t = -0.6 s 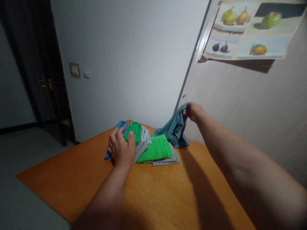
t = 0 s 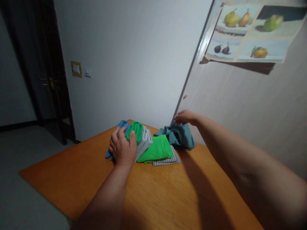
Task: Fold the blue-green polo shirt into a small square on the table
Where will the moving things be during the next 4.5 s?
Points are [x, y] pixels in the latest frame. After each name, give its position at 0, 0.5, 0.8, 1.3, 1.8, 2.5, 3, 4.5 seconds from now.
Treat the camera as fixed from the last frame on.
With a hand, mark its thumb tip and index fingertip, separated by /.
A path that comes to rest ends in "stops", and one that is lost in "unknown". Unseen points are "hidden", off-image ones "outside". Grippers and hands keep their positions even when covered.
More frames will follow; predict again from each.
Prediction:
bright green tank top: [158, 149] [168, 130] [176, 115] [173, 131] [177, 148] [180, 146] [183, 144] [183, 144]
striped shirt: [170, 160] [170, 160] [170, 160] [170, 160] [170, 160] [170, 160] [165, 148] [177, 127]

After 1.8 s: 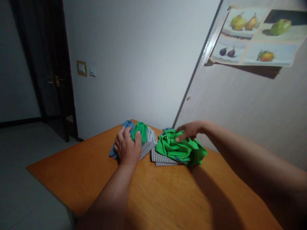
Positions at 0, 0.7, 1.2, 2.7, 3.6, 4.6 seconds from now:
bright green tank top: [181, 149] [190, 151] [200, 153] stops
striped shirt: [163, 159] [163, 159] [172, 150] [180, 129] [182, 134] [182, 134]
light gray shirt: [149, 142] [149, 142] [149, 142] [150, 141] hidden [172, 140]
green T-shirt: [141, 132] [141, 132] [141, 132] [141, 132] [140, 133] [145, 137]

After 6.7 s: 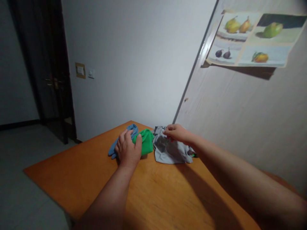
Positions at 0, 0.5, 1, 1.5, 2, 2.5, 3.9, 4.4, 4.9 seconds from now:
light gray shirt: [172, 148] [170, 133] stops
green T-shirt: [146, 141] [147, 147] [163, 143] [180, 161] [178, 163] [185, 151] [193, 156] [171, 167] [186, 146]
blue button-up shirt: [129, 132] [129, 134] [115, 149] [118, 147] stops
left hand: [138, 136]/[133, 132] [134, 136]/[130, 131] [132, 134]/[132, 135] [141, 136]/[141, 138] [141, 135]/[142, 142] [138, 133]/[140, 137] [115, 134]/[125, 141] [130, 134]/[132, 138] [127, 134]/[129, 137]
right hand: [163, 134]/[166, 136] [152, 144]/[154, 143] [182, 130]/[181, 128] [180, 147]/[180, 147] [179, 156]/[180, 154] [194, 121]/[199, 117] [281, 115]/[291, 117] [198, 182]/[192, 166] [211, 120]/[210, 118]

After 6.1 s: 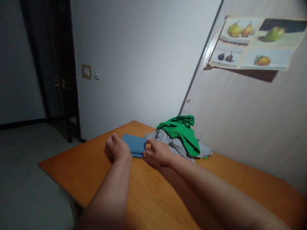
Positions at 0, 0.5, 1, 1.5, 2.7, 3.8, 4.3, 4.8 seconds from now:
blue button-up shirt: [136, 145] [145, 137] [150, 154] [147, 154] [146, 152] [177, 122] [161, 161] [162, 114]
right hand: [146, 152]/[147, 145] [160, 123]/[159, 127] [160, 152]/[166, 158] [161, 149]/[164, 136] [158, 138]/[158, 141] unknown

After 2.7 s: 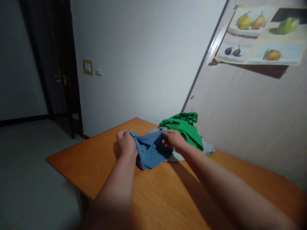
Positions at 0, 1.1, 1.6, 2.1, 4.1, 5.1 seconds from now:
green T-shirt: [185, 128] [185, 128] [185, 128] [185, 128] [171, 133] [198, 143]
blue button-up shirt: [150, 148] [181, 118] [166, 157] [167, 110] [142, 137] [189, 158]

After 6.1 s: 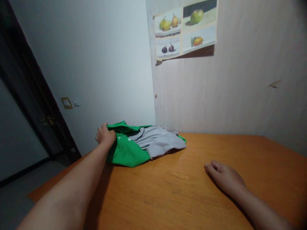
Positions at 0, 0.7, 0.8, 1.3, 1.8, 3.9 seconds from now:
striped shirt: [168, 129] [168, 129] [168, 129] [168, 129] [168, 129] [137, 128]
light gray shirt: [158, 141] [158, 141] [158, 141] [158, 138] [135, 135] [139, 145]
green T-shirt: [126, 147] [126, 149] [126, 149] [128, 158] stops

